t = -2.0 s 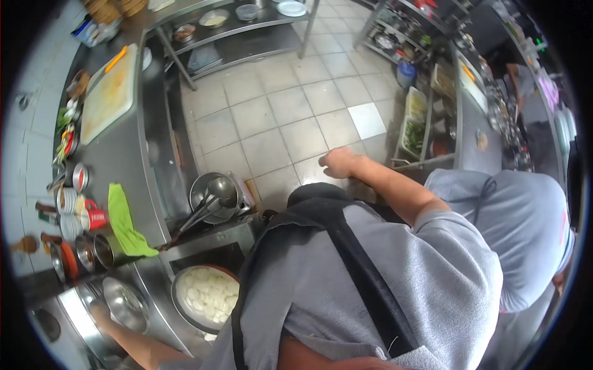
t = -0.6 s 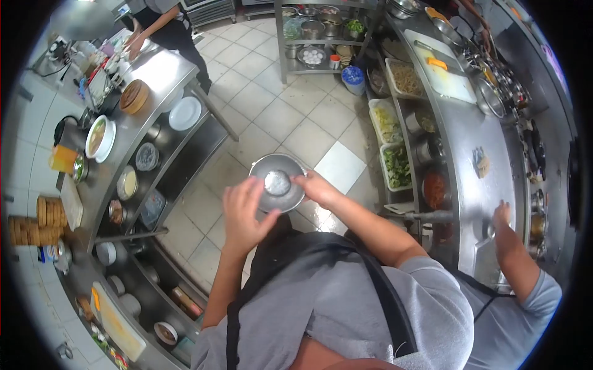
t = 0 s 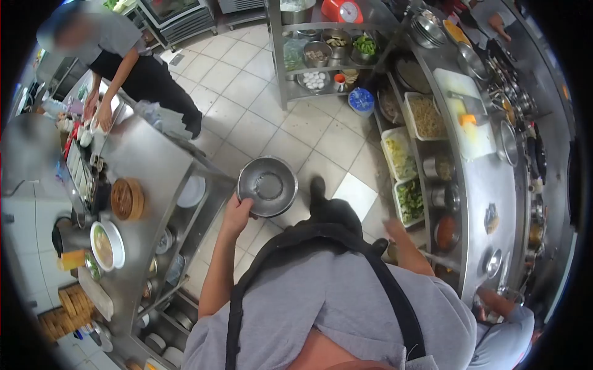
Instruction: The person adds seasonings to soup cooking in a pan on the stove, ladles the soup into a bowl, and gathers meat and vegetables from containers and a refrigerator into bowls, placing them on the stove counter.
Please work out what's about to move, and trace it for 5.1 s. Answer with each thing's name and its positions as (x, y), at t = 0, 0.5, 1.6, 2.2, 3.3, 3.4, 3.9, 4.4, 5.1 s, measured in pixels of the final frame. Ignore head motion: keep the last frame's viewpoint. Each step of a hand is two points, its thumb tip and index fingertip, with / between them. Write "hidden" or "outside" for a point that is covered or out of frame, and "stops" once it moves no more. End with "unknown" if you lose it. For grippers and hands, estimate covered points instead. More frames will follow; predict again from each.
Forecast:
steel mixing bowl: (267, 186) (222, 89) outside outside outside (313, 0) (330, 9) (330, 14) (330, 14)
handful of pale meat strips: hidden hidden hidden hidden hidden hidden hidden (335, 31) (330, 8)
left hand: (250, 199)/(253, 193) (213, 100)/(216, 101) (226, 2)/(228, 4) outside outside outside (329, 4)/(331, 8) (328, 8)/(330, 13) (327, 10)/(329, 14)
right hand: (381, 220)/(385, 225) (342, 117)/(349, 120) (270, 14)/(274, 21) (237, 55)/(232, 61) (338, 27)/(338, 35) (340, 35)/(341, 45) (335, 33)/(338, 39) (333, 29)/(336, 33) (327, 8)/(334, 11)

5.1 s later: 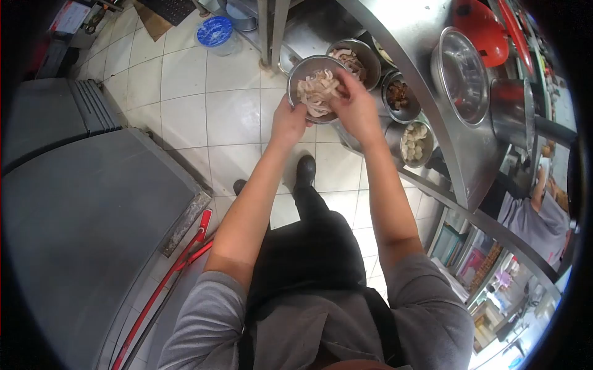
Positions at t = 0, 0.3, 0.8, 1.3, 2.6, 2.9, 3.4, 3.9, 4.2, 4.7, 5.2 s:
steel mixing bowl: (320, 89) (320, 98) (307, 127) (308, 126) (310, 130) (309, 129) (308, 128) (310, 127) (310, 125) (311, 125) (321, 141)
handful of pale meat strips: (318, 92) (305, 98) (302, 131) (302, 130) (305, 131) (303, 131) (303, 130) (305, 128) (304, 127) (305, 128) (313, 150)
steel bowl of dark roasted meat: (401, 96) (401, 96) (401, 96) (401, 96) (407, 98) (380, 80) (350, 64) stops
handful of white food slices: hidden hidden hidden hidden hidden hidden hidden hidden (396, 87) (363, 109) (327, 124)
left hand: (302, 105)/(305, 98) (300, 115)/(303, 107) (292, 143)/(293, 134) (292, 142)/(294, 133) (294, 142)/(295, 136) (292, 144)/(292, 135) (291, 142)/(292, 136) (295, 140)/(295, 132) (294, 139)/(294, 132) (294, 141)/(295, 133) (301, 167)/(303, 157)
right hand: (331, 98)/(336, 72) (319, 106)/(318, 93) (414, 127)/(424, 126) (410, 133)/(418, 129) (421, 105)/(430, 103) (403, 87)/(410, 86) (407, 99)/(407, 88) (386, 89)/(389, 81) (384, 97)/(389, 92) (356, 116)/(359, 105) (367, 121)/(368, 104)

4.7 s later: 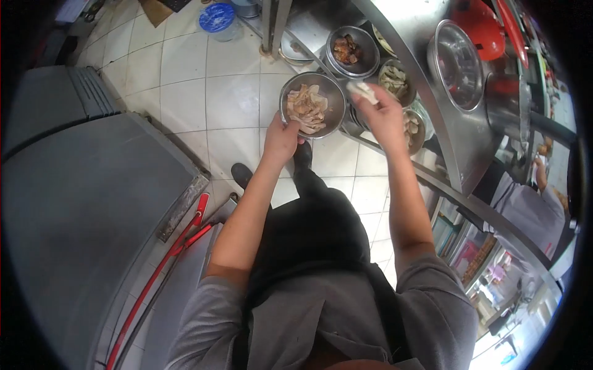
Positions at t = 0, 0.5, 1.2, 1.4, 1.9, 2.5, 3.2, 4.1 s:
steel mixing bowl: (312, 105) (323, 119) (349, 248) (348, 269) (365, 278) (390, 298) (319, 298) (282, 300)
handful of pale meat strips: (307, 108) (315, 127) (343, 252) (344, 270) (361, 280) (336, 292) (319, 299) (284, 301)
handful of white food slices: (362, 92) (329, 103) (361, 243) (357, 266) (371, 276) (337, 289) (316, 295) (278, 297)
glass refrigerator door: hidden (215, 343) (215, 343) (215, 343) (231, 338) outside (274, 314) (274, 314)
left hand: (295, 120)/(296, 113) (303, 142)/(305, 134) outside outside outside outside (256, 321)/(252, 321) (250, 315)/(249, 312)
right hand: (356, 98)/(359, 88) (367, 99)/(368, 84) (376, 247)/(372, 243) (373, 266)/(369, 262) (386, 274)/(381, 269) (386, 303)/(382, 297) (324, 296)/(321, 291) (285, 298)/(282, 293)

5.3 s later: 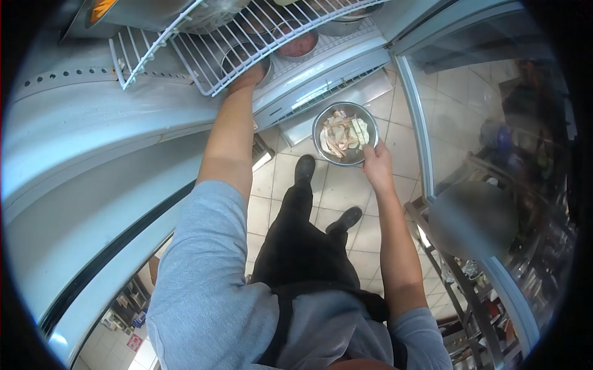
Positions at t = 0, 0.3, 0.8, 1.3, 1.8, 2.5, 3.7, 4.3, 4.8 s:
steel mixing bowl: (346, 134) (344, 127) (343, 127) (343, 129) (333, 184) (247, 231) (242, 215) (455, 246) (520, 246)
handful of pale meat strips: (336, 134) (335, 129) (334, 129) (332, 134) (321, 188) (235, 234) (232, 217) (451, 246) (520, 244)
handful of white food slices: (359, 130) (359, 124) (360, 125) (359, 126) (354, 175) (264, 223) (258, 208) hidden hidden
handful of raw shrimp: hidden hidden hidden (339, 114) (340, 180) (249, 226) (245, 210) hidden hidden
steel container of carrot sticks: (111, 11) (111, 11) (111, 11) (111, 11) (111, 11) hidden (72, 77) outside outside
left hand: (263, 48)/(252, 41) (259, 60)/(252, 49) (256, 65)/(245, 57) (330, 105)/(322, 89) (302, 179)/(311, 167) (217, 235)/(231, 218) (213, 218)/(227, 208) (421, 292)/(431, 276) (521, 244)/(515, 240)
right hand: (367, 146)/(364, 139) (367, 140)/(364, 133) (366, 142)/(362, 138) (364, 143)/(360, 138) (375, 195)/(372, 181) unknown

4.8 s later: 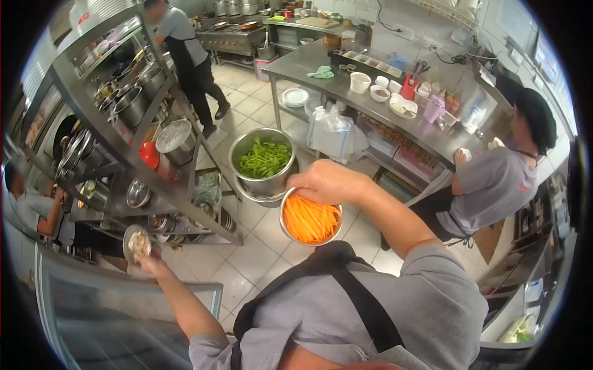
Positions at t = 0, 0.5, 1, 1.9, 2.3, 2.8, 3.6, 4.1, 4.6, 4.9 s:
steel mixing bowl: (136, 245) (161, 282) (237, 168) (233, 58) (214, 61) (206, 54) (192, 36) (187, 38) (176, 46) (173, 45)
handful of pale meat strips: (137, 248) (164, 284) (241, 171) (233, 60) (213, 63) (204, 55) (192, 37) (187, 38) (176, 46) (172, 45)
handful of white food slices: hidden hidden hidden (236, 55) (216, 59) (208, 52) (193, 35) (188, 37) (176, 46) (173, 44)
glass refrigerator door: (125, 310) (207, 300) (199, 244) hidden hidden hidden hidden hidden hidden hidden
handful of raw shrimp: hidden hidden hidden (232, 58) (214, 61) (205, 54) (192, 36) hidden hidden hidden
steel container of carrot sticks: (310, 216) (314, 125) (293, 80) (276, 45) (257, 37) (241, 32) (215, 20) (207, 18) (188, 25) (186, 28)
steel container of green vegetable strips: (262, 159) (281, 86) (269, 52) (268, 21) (251, 19) (235, 19) (207, 14) (200, 12) (184, 21) (184, 23)
left hand: (136, 253)/(142, 248) (164, 287)/(167, 284) (234, 171)/(236, 173) (227, 61)/(229, 63) (209, 63)/(211, 65) (200, 54)/(202, 57) (189, 37)/(191, 38) (184, 38)/(185, 39) (174, 46)/(176, 47) (170, 45)/(171, 46)
right hand: (300, 194)/(297, 192) (306, 110)/(300, 110) (286, 69)/(282, 69) (274, 32)/(273, 32) (256, 28)/(255, 28) (239, 25)/(239, 25) (212, 18)/(211, 18) (205, 16)/(204, 16) (187, 24)/(187, 24) (186, 26)/(186, 27)

